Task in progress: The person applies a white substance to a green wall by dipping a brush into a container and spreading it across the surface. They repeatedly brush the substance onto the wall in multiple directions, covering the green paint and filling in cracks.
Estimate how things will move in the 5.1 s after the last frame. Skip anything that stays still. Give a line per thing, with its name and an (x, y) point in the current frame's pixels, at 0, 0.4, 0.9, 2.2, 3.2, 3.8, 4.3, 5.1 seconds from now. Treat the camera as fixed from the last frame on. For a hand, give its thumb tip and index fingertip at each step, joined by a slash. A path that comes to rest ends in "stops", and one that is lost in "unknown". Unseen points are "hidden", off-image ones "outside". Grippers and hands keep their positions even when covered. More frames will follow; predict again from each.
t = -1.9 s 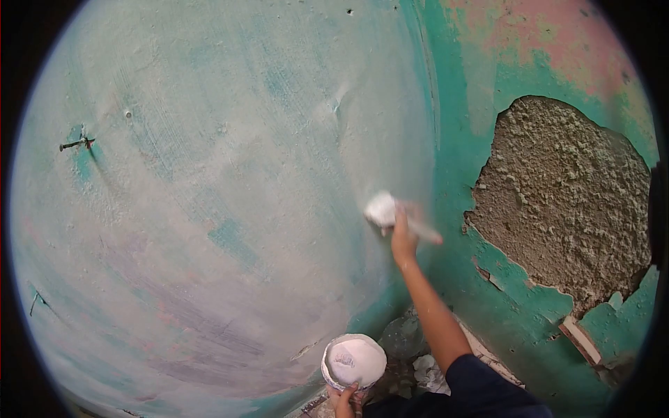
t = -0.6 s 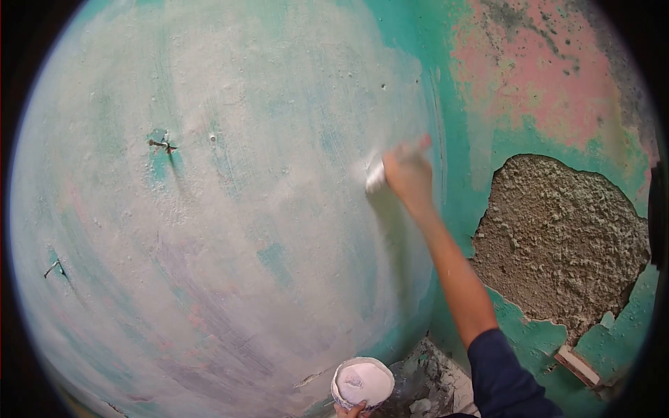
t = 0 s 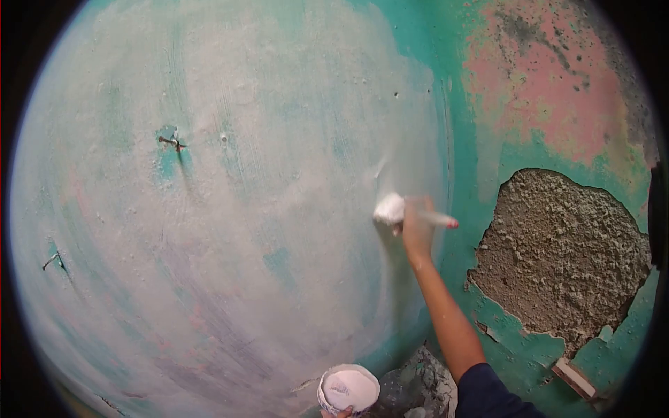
paint brush with red-tipped handle: (411, 214) (417, 313) (394, 354) (420, 344) (452, 245) (460, 131) (453, 211) (457, 209)
round white paint container: (348, 391) (358, 367) (362, 366) (360, 353) (376, 350) (374, 346) (382, 351) (379, 355)
left hand: (350, 409)/(341, 401) (359, 393)/(340, 380) (364, 393)/(346, 375) (352, 377)/(340, 358) (367, 373)/(360, 365) (366, 368)/(356, 361) (374, 372)/(366, 364) (372, 377)/(366, 368)
right hand: (408, 200)/(408, 200) (409, 308)/(410, 301) (384, 354)/(390, 350) (428, 341)/(420, 330) (452, 235)/(451, 237) (457, 127)/(454, 131) (451, 203)/(451, 209) (456, 199)/(452, 205)

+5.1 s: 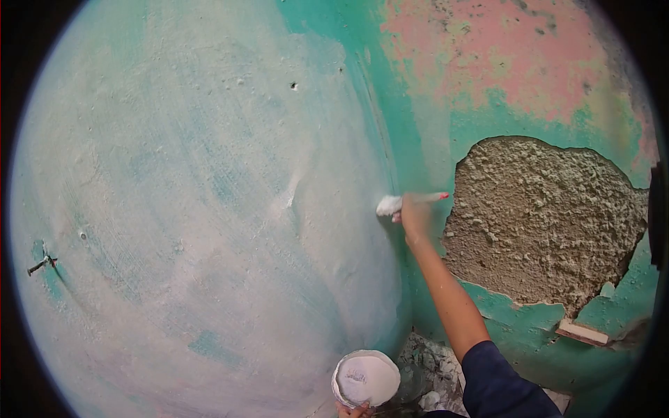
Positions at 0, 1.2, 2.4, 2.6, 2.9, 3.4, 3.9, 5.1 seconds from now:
paint brush with red-tipped handle: (408, 203) (408, 246) (396, 211) (386, 155) (400, 250) (379, 151) (403, 277) (417, 303)
round white paint container: (366, 380) (364, 383) (358, 390) (356, 390) (356, 390) (358, 388) (356, 389) (363, 374)
left hand: (366, 407)/(357, 396) (362, 406)/(356, 397) (357, 415)/(348, 405) (355, 416)/(349, 407) (355, 413)/(349, 405) (356, 414)/(340, 402) (356, 414)/(337, 400) (365, 398)/(343, 387)
right hand: (404, 192)/(401, 198) (406, 235)/(404, 238) (391, 208)/(392, 200) (381, 151)/(377, 145) (398, 237)/(397, 232) (370, 149)/(371, 145) (401, 268)/(399, 263) (413, 296)/(414, 291)

